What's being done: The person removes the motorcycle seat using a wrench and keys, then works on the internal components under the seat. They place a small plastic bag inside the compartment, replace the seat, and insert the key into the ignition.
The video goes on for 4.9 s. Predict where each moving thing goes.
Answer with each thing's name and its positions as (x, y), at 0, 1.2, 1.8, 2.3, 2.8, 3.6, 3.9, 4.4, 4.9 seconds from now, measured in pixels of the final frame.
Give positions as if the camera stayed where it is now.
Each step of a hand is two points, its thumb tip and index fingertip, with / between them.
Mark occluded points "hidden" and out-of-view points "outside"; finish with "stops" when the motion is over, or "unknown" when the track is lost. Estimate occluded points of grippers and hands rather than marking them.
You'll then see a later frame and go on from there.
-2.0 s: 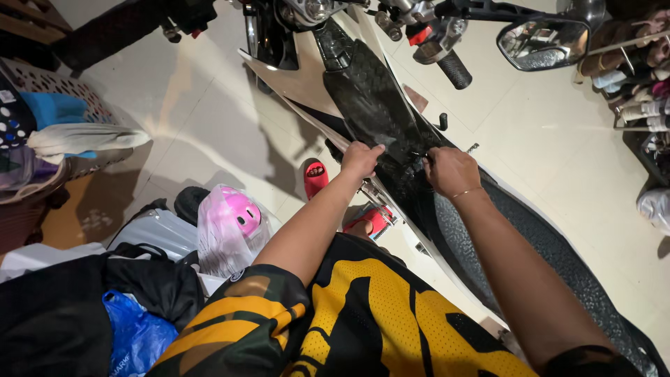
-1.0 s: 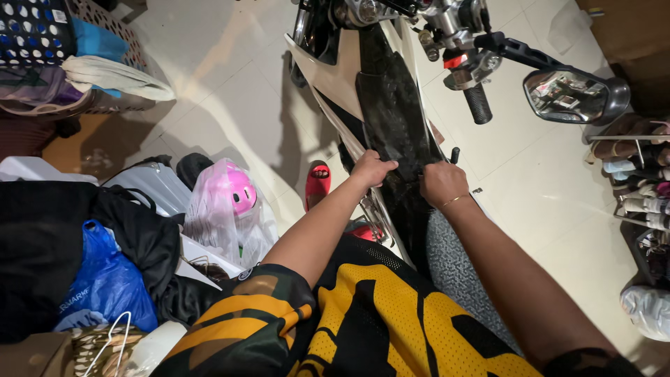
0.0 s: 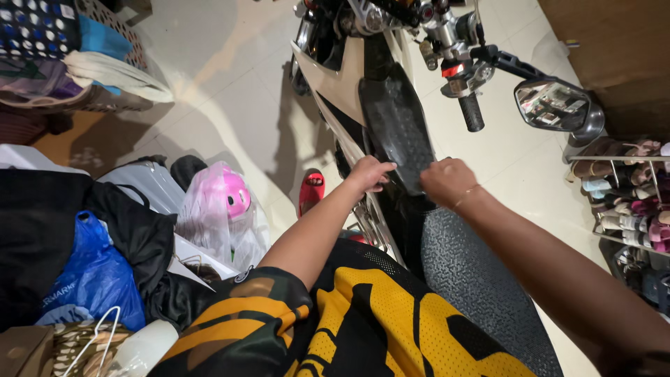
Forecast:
bunch of keys: hidden (465, 44) (455, 188) (436, 159) (434, 179) (449, 57) (454, 84) (419, 200) (422, 255)
black hinged compartment lid: (399, 131) (408, 144) (408, 144) (408, 144) (392, 149) (390, 31) (399, 29) stops
motorcycle handlebar with mirrors: (377, 13) (377, 13) (383, 6) (364, 19) (362, 23) (350, 16) (348, 25) (341, 22) (341, 22)
left hand: (395, 165)/(387, 174) (252, 17)/outside (244, 22)/(218, 9) (277, 125)/(261, 128) (282, 132)/(263, 124) (279, 132)/(261, 119) (287, 146)/(258, 118) (378, 174)/(385, 161) (385, 146)/(388, 143)
right hand: (435, 182)/(440, 188) (459, 59)/(469, 52) (455, 184)/(451, 188) (433, 154)/(436, 165) (430, 167)/(438, 176) (439, 27)/(424, 16) (450, 54)/(434, 33) (418, 190)/(410, 184) (425, 248)/(418, 239)

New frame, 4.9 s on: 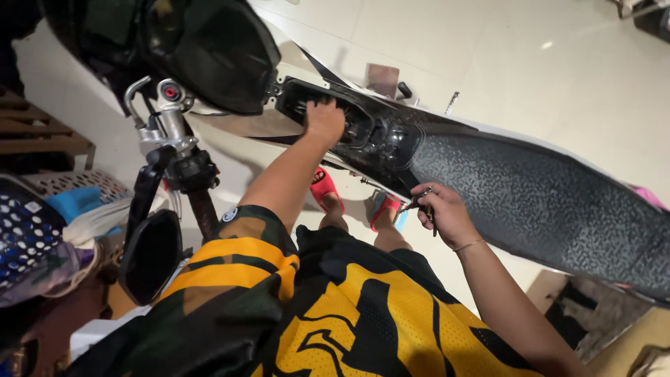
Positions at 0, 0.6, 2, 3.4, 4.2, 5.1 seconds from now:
bunch of keys: (425, 207) (454, 197) (491, 182) (503, 178) (449, 173) (449, 193)
silver locking pliers: (327, 111) (388, 112) (498, 155) stops
left hand: (335, 124)/(337, 118) (380, 124)/(378, 114) (338, 119)/(337, 122) (444, 168)/(430, 164) (381, 134)/(374, 135) (339, 119)/(335, 112)
right hand: (423, 199)/(413, 195) (458, 177)/(441, 173) (475, 186)/(482, 190) (491, 178)/(490, 175) (438, 176)/(440, 164) (436, 191)/(436, 185)

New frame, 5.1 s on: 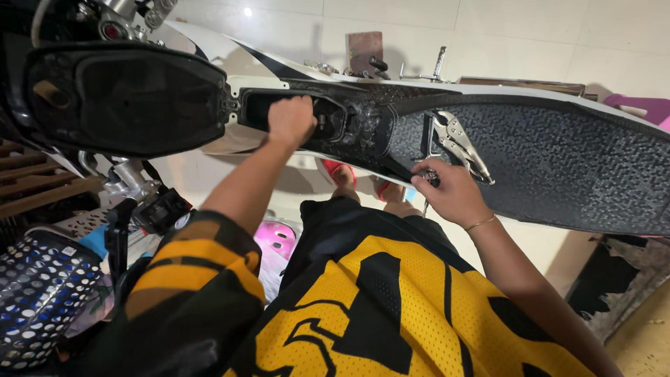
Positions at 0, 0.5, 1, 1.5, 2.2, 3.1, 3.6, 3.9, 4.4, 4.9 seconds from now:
bunch of keys: (429, 178) (429, 179) (427, 182) (420, 183) (460, 155) (453, 149) (413, 162) (408, 175) (398, 181) (398, 179)
metal socket wrench with thin handle: hidden (326, 116) (318, 109) (299, 103) (435, 147) (431, 131) (417, 138) stops
left hand: (309, 116)/(305, 109) (326, 129)/(314, 122) (316, 125)/(306, 118) (311, 110)/(298, 111) (433, 157)/(430, 155) (419, 144)/(412, 134) (317, 113)/(316, 114) (320, 111)/(321, 115) (320, 111)/(323, 109) (325, 116)/(322, 112)
right hand: (414, 180)/(414, 172) (415, 180)/(414, 172) (412, 184)/(412, 177) (403, 185)/(403, 183) (440, 155)/(442, 161) (434, 150)/(452, 146) (399, 162)/(408, 150) (393, 173)/(398, 162) (383, 181)/(385, 175) (381, 178)/(384, 171)

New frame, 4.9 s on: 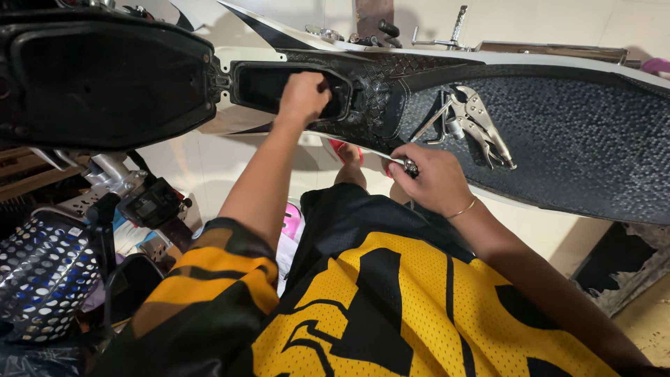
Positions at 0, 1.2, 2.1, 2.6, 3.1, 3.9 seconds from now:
bunch of keys: (409, 168) (389, 158) (397, 160) (400, 167) (393, 161) (394, 159)
small metal bolt: (322, 87) (295, 97) (328, 95) hidden hidden hidden
left hand: (328, 93)/(325, 88) (286, 92)/(300, 79) (327, 99)/(320, 92) (327, 87)/(327, 85) (304, 97)/(308, 88) (315, 96)/(316, 98)
right hand: (391, 166)/(393, 159) (369, 160)/(372, 154) (378, 161)/(379, 156) (382, 166)/(383, 162) (375, 162)/(378, 156) (378, 160)/(380, 156)

